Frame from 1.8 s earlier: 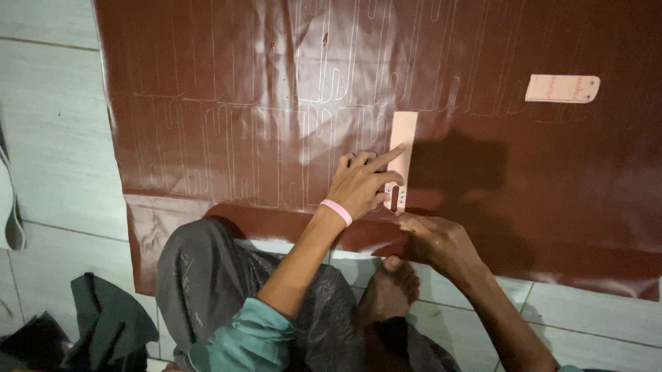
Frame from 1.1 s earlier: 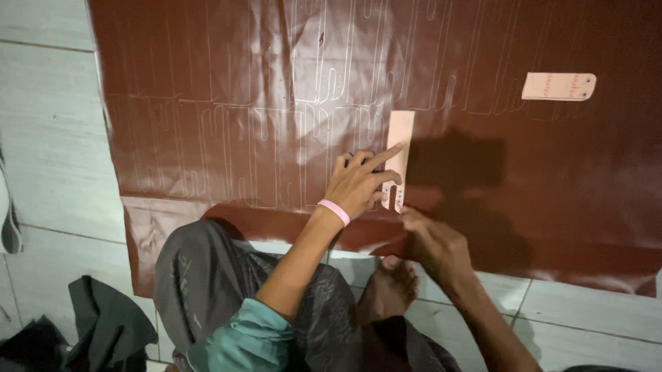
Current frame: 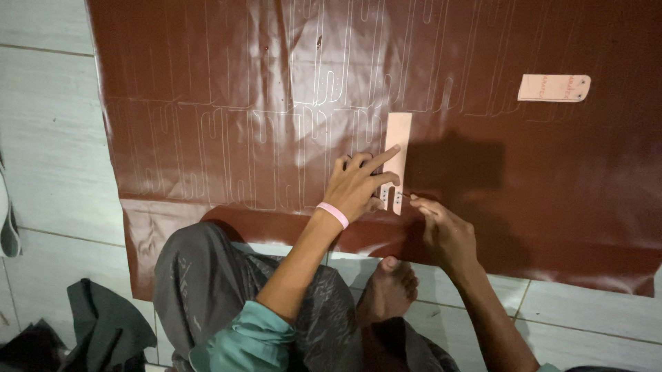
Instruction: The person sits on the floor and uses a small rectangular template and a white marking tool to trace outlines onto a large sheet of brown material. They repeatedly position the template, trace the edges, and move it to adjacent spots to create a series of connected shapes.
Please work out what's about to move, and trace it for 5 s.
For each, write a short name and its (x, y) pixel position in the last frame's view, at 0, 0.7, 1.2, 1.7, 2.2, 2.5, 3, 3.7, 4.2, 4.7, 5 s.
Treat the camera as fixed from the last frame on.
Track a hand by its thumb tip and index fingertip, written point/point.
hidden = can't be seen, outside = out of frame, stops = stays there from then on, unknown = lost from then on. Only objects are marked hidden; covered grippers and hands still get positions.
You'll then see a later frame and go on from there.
long pink slotted template: (395, 162) (395, 162) (395, 162) (410, 178) (439, 213) (441, 215) (443, 215) (429, 170) (429, 168) (427, 167) (428, 163)
thin white marking tool: (410, 196) (397, 198) (414, 195) (462, 214) hidden hidden hidden hidden hidden hidden hidden
left hand: (376, 208)/(393, 185) (376, 206)/(393, 183) (379, 184)/(402, 178) (422, 174)/(406, 160) (423, 212)/(424, 198) (421, 190)/(415, 158) (414, 194)/(409, 166) (413, 205)/(420, 163) (414, 206)/(420, 162) (414, 208)/(421, 161) (422, 195)/(427, 164)
right hand: (425, 210)/(416, 203) (415, 210)/(402, 204) (429, 209)/(425, 204) (469, 222)/(470, 217) (432, 247)/(463, 210) (435, 238)/(465, 210) (433, 266)/(458, 220) (422, 223)/(440, 185) stops

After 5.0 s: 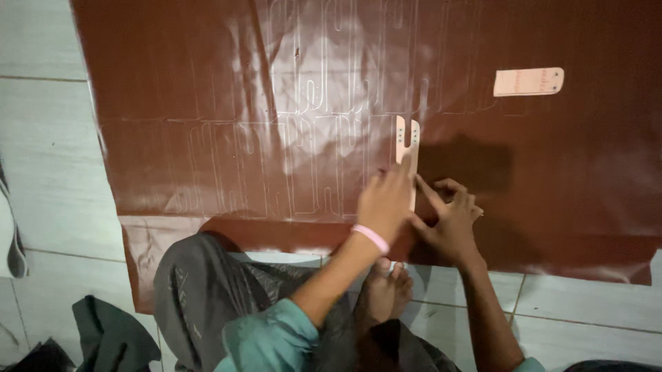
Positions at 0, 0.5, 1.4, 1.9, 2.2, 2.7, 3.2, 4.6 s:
thin white marking tool: hidden hidden (406, 117) (414, 124) (418, 128) (424, 132) (399, 223) (420, 133)
left hand: (406, 195)/(408, 164) (411, 214)/(421, 195) (415, 179)/(411, 170) (390, 190)/(397, 169) (391, 197)/(405, 152) (394, 202)/(411, 139) (394, 202)/(411, 140) (392, 201)/(407, 161)
right hand: (408, 220)/(419, 182) (406, 215)/(396, 209) (417, 120)/(412, 116) (433, 146)/(418, 135) (437, 130)/(422, 130) (442, 145)/(430, 133) (421, 244)/(408, 228) (437, 147)/(427, 138)

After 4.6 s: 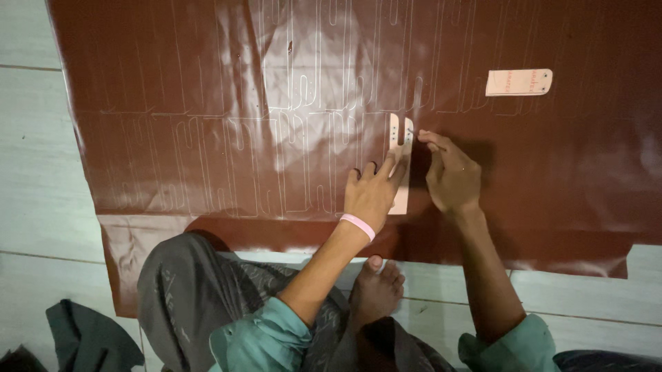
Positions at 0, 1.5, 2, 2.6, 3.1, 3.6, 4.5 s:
long pink slotted template: (401, 164) (401, 164) (401, 164) (432, 175) (433, 172) (432, 166) (426, 160)
thin white marking tool: (416, 132) outside outside (560, 285) (526, 216) (526, 212) (525, 208)
large brown sheet: (360, 112) (400, 149) (418, 146) (442, 120) stops
left hand: (386, 200)/(402, 161) (363, 208)/(339, 177) (348, 215)/(326, 186) (437, 215)/(426, 197) (426, 213)/(425, 165) (428, 210)/(429, 163) (432, 188)/(434, 167)
right hand: (433, 146)/(423, 138) outside outside (494, 217)/(508, 205) (443, 226)/(456, 186) (444, 222)/(453, 186) (455, 210)/(466, 175)

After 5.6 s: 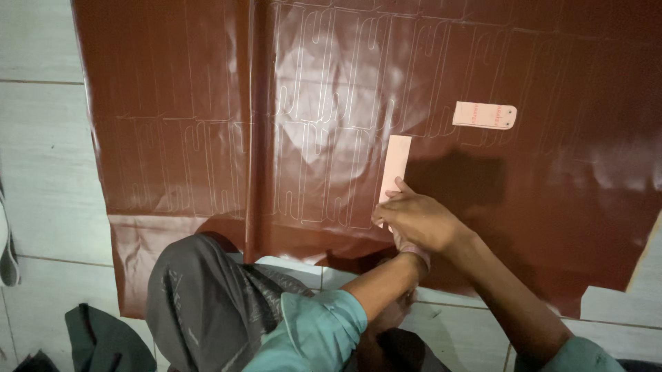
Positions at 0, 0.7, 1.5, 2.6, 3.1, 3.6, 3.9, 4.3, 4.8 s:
long pink slotted template: (393, 178) (393, 178) (393, 178) (393, 178) (393, 178) (393, 178) (393, 178) (393, 178) (379, 207)
thin white marking tool: hidden (401, 136) (398, 240) (404, 240) (402, 227) (403, 225) (393, 227) (393, 220) (473, 261)
left hand: (392, 221)/(411, 203) (390, 214)/(417, 192) (374, 214)/(392, 206) (376, 222)/(392, 208) (374, 231)/(392, 208) (374, 231)/(392, 209) (374, 231)/(393, 209) (373, 220)/(399, 208) (393, 199)/(377, 186)
right hand: (390, 228)/(378, 222) (409, 146)/(406, 140) (411, 263)/(405, 252) (416, 263)/(410, 251) (423, 244)/(411, 228) (425, 243)/(411, 226) (413, 245)/(400, 228) (411, 238)/(398, 222) (479, 263)/(474, 258)

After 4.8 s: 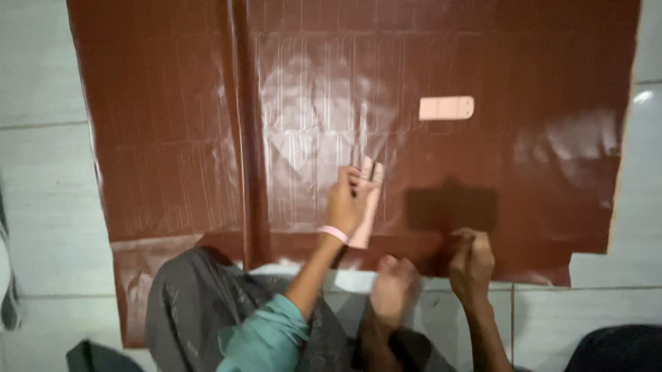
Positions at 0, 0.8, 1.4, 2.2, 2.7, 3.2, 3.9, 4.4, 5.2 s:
long pink slotted template: (367, 203) (401, 176) stops
thin white marking tool: (455, 234) (475, 209) (476, 209) hidden hidden hidden (413, 131) (415, 133) (416, 217)
left hand: (374, 184)/(359, 175) (393, 209)/(392, 166) (396, 210)/(395, 166) (394, 212)/(403, 189) (408, 198)/(413, 182) (388, 197)/(393, 167) (390, 202)/(405, 145) (392, 206)/(406, 145) (393, 207)/(408, 146)
right hand: (461, 234)/(456, 230) (409, 221)/(413, 189) (410, 221)/(413, 189) (405, 219)/(398, 217) (414, 135)/(405, 132) (424, 147)/(410, 141) (430, 137)/(417, 133) (432, 144)/(423, 134) (431, 237)/(426, 222)

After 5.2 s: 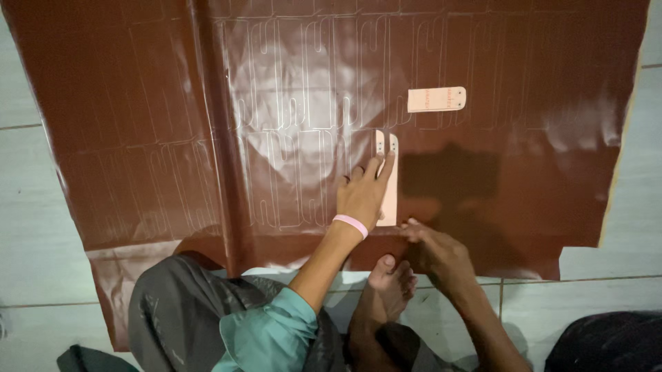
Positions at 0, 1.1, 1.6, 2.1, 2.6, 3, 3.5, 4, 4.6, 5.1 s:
long pink slotted template: (390, 179) (390, 179) (390, 179) (366, 181) (423, 180) (414, 174) stops
thin white marking tool: (400, 226) (400, 141) (387, 139) (456, 157) hidden hidden hidden hidden hidden hidden
left hand: (377, 214)/(391, 151) (372, 197)/(389, 165) (376, 194)/(396, 171) (367, 184)/(352, 164) (403, 197)/(394, 158) (404, 211)/(406, 165) (403, 212)/(406, 167) (408, 214)/(410, 165) (419, 210)/(426, 185) (425, 215)/(432, 192)
right hand: (416, 247)/(410, 232) (417, 151)/(407, 141) (403, 148)/(394, 140) (485, 172)/(476, 165) (425, 234)/(439, 192) (421, 227)/(427, 189) (419, 229)/(426, 195) (418, 227)/(426, 194) (423, 220)/(412, 210) (416, 228)/(408, 223)

